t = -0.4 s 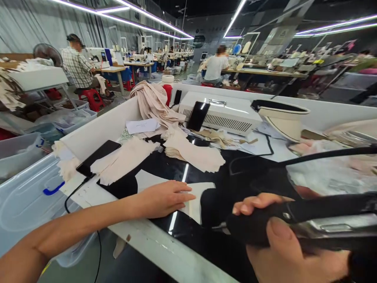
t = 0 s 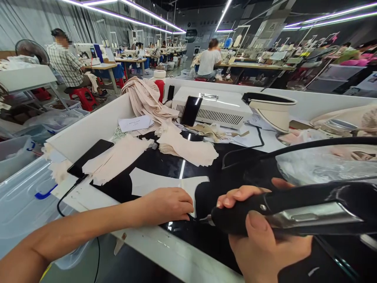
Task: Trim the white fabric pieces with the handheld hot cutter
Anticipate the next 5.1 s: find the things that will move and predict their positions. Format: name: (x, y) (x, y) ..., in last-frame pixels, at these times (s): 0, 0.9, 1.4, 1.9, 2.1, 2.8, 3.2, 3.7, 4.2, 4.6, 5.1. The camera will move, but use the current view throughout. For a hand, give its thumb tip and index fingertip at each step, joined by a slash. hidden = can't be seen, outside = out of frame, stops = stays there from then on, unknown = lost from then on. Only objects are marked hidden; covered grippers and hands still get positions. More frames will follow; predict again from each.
black handheld hot cutter: (289, 212) (282, 208) (277, 207) (273, 207) (271, 207) (268, 209) (267, 208) (272, 207) (273, 200) (271, 200) (265, 200)
left hand: (190, 220)/(187, 214) (193, 214)/(189, 216) (192, 213)/(188, 216) (191, 207)/(191, 211) (190, 209)/(192, 216) (184, 208)/(192, 215) (184, 208)/(191, 214) (183, 207)/(191, 212) stops
right hand: (242, 198)/(270, 180) (241, 192)/(272, 179) (237, 191)/(267, 179) (234, 194)/(265, 180) (234, 193)/(265, 180) (233, 194)/(266, 181) (232, 192)/(266, 181) (233, 192)/(263, 180) (235, 188)/(262, 177) (231, 187)/(261, 177) (229, 185)/(257, 177)

